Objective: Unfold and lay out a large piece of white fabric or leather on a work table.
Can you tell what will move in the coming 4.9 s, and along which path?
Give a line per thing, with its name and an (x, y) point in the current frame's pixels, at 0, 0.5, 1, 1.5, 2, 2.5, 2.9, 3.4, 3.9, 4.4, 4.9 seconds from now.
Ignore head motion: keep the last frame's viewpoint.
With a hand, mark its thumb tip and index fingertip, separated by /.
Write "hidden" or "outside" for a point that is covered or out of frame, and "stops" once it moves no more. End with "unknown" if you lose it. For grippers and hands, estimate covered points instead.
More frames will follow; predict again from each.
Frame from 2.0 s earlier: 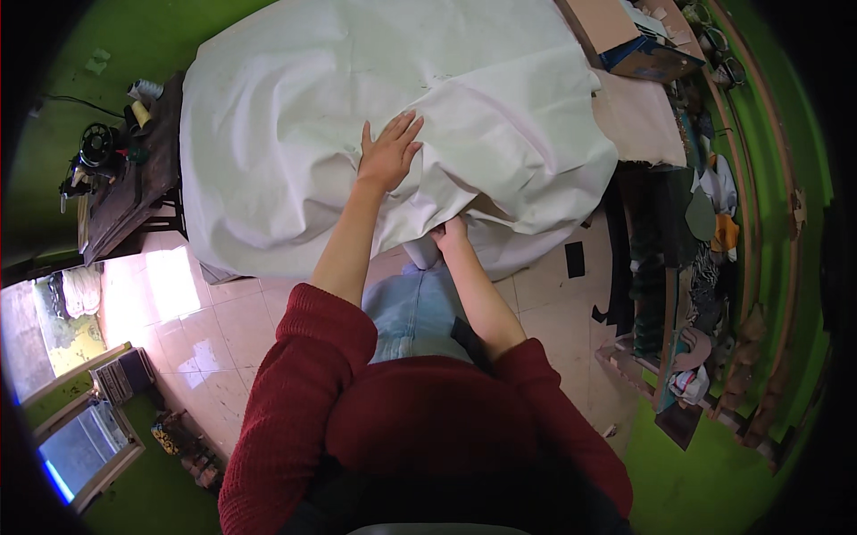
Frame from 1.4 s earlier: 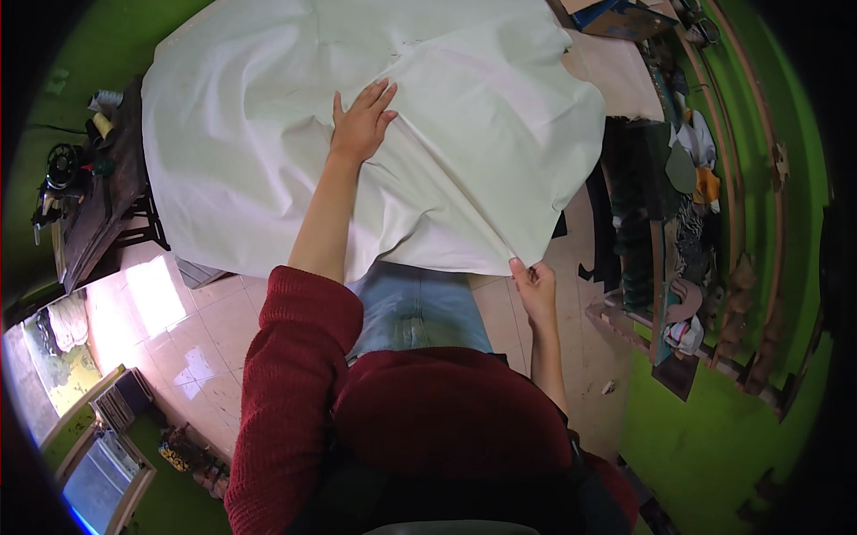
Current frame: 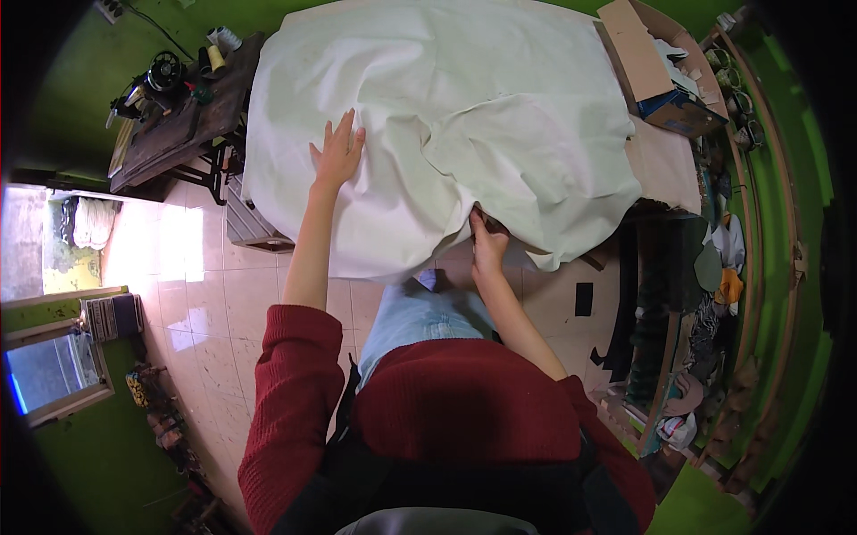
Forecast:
large white leather sheet: (435, 114) (434, 128) (436, 136) (440, 136) (436, 131) (430, 131) (429, 123) (441, 107) (459, 86) (441, 130) (449, 85)
right hand: (472, 213)/(486, 202) (486, 310)/(487, 308) (515, 287)/(503, 293) (501, 310)/(501, 320) (532, 324)/(531, 321) (559, 106)/(557, 98) (581, 121)/(605, 118) (604, 108)/(614, 114) (595, 20)/(603, 28) (596, 58)/(607, 65) (609, 68)/(625, 77)

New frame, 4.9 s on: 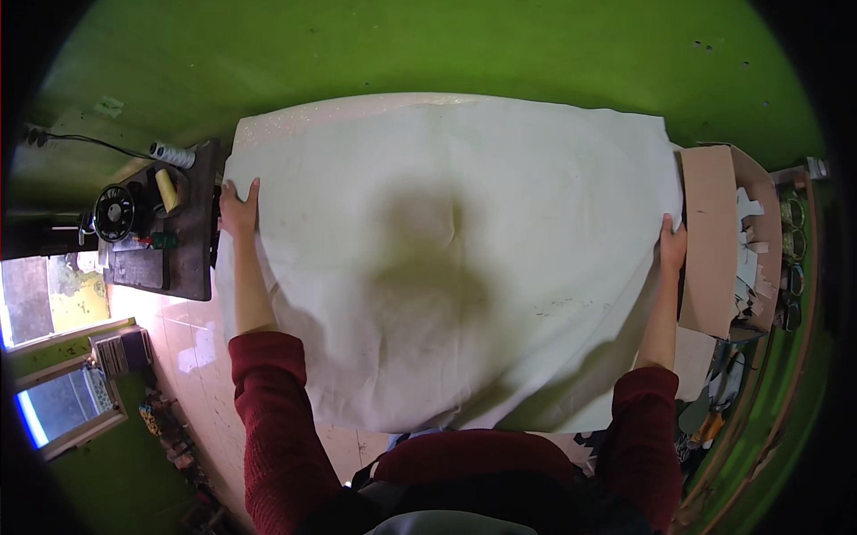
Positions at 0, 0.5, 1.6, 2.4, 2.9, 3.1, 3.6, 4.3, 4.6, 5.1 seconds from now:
large white leather sheet: (455, 267) (438, 274) (401, 243) (442, 227) (456, 229) (462, 246) (446, 275) (448, 298) (436, 296) (435, 258)
left hand: (254, 184)/(227, 181) (229, 219)/(210, 225) (143, 155)/(143, 163) (219, 176)/(207, 186) (296, 247)/(268, 226) (292, 242)/(264, 221) (248, 351)/(231, 348) (251, 379)/(244, 371) (237, 364)/(230, 363) (256, 386)/(248, 403)
right hand: (663, 212)/(677, 218) (661, 217)/(675, 219) (717, 165)/(726, 176) (674, 198)/(679, 206) (551, 287)/(557, 259) (643, 317)/(658, 304) (634, 362)/(648, 349) (631, 373)/(642, 371) (633, 373)/(638, 371) (632, 377)/(643, 384)

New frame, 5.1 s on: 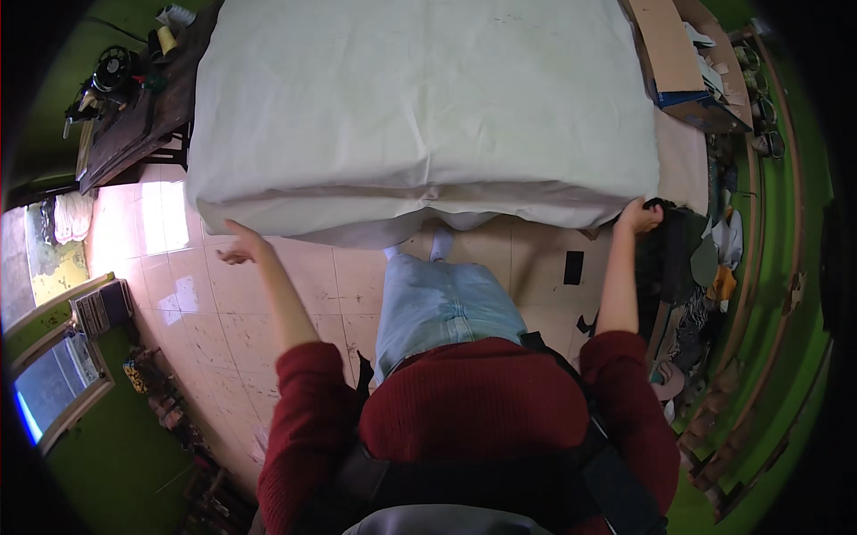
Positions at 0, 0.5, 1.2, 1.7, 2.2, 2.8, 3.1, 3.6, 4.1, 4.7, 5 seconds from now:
large white leather sheet: (426, 78) (412, 72) (366, 104) (364, 115) (347, 127) (348, 128) (350, 123) (378, 139) (389, 142) (441, 113) (445, 107)
left hand: (233, 212)/(223, 245) (413, 229)/(397, 229) (464, 201)/(420, 185) (425, 197)/(428, 196) (421, 205)/(424, 210) (437, 194)/(417, 190) (409, 219)/(403, 210) (395, 323)/(389, 322) (385, 313)/(368, 303) (502, 235)/(492, 240) (483, 216)/(485, 220)
right hand: (642, 196)/(654, 207) (417, 210)/(409, 195) (416, 169)/(417, 125) (412, 169)/(409, 129) (422, 195)/(405, 169) (442, 185)/(420, 178) (436, 168)/(422, 134) (428, 148)/(423, 111) (429, 141)/(422, 106) (534, 153)/(535, 118) unknown

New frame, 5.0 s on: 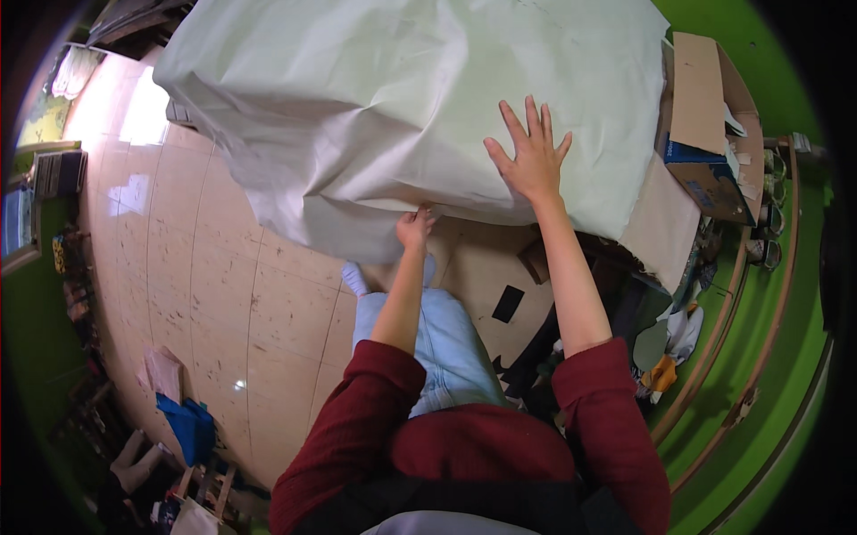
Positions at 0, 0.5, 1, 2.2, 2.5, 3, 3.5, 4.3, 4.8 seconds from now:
large white leather sheet: (428, 78) (418, 91) (421, 104) (419, 113) (416, 114) (465, 83) (465, 83) (429, 41) (416, 27)
left hand: (424, 205)/(424, 211) (416, 235)/(416, 246) (435, 250)/(407, 227) (377, 334)/(364, 327) (374, 331)/(353, 311) (428, 201)/(425, 160) (459, 179)/(469, 126) unknown

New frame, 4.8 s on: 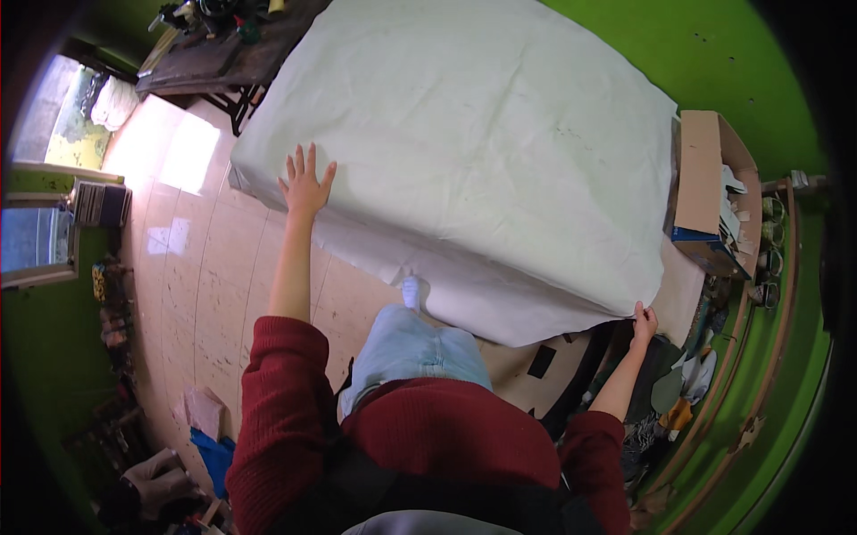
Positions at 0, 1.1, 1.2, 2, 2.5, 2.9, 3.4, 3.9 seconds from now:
large white leather sheet: (471, 144) (487, 141) (489, 141) (494, 143) (490, 144) stops
left hand: (336, 165)/(312, 144) (237, 184)/(227, 204) (242, 182)/(231, 201) unknown
right hand: (638, 300)/(639, 312) (642, 313)/(639, 317) (643, 316)/(640, 320) (608, 256)/(628, 253) (611, 258)/(631, 254) unknown

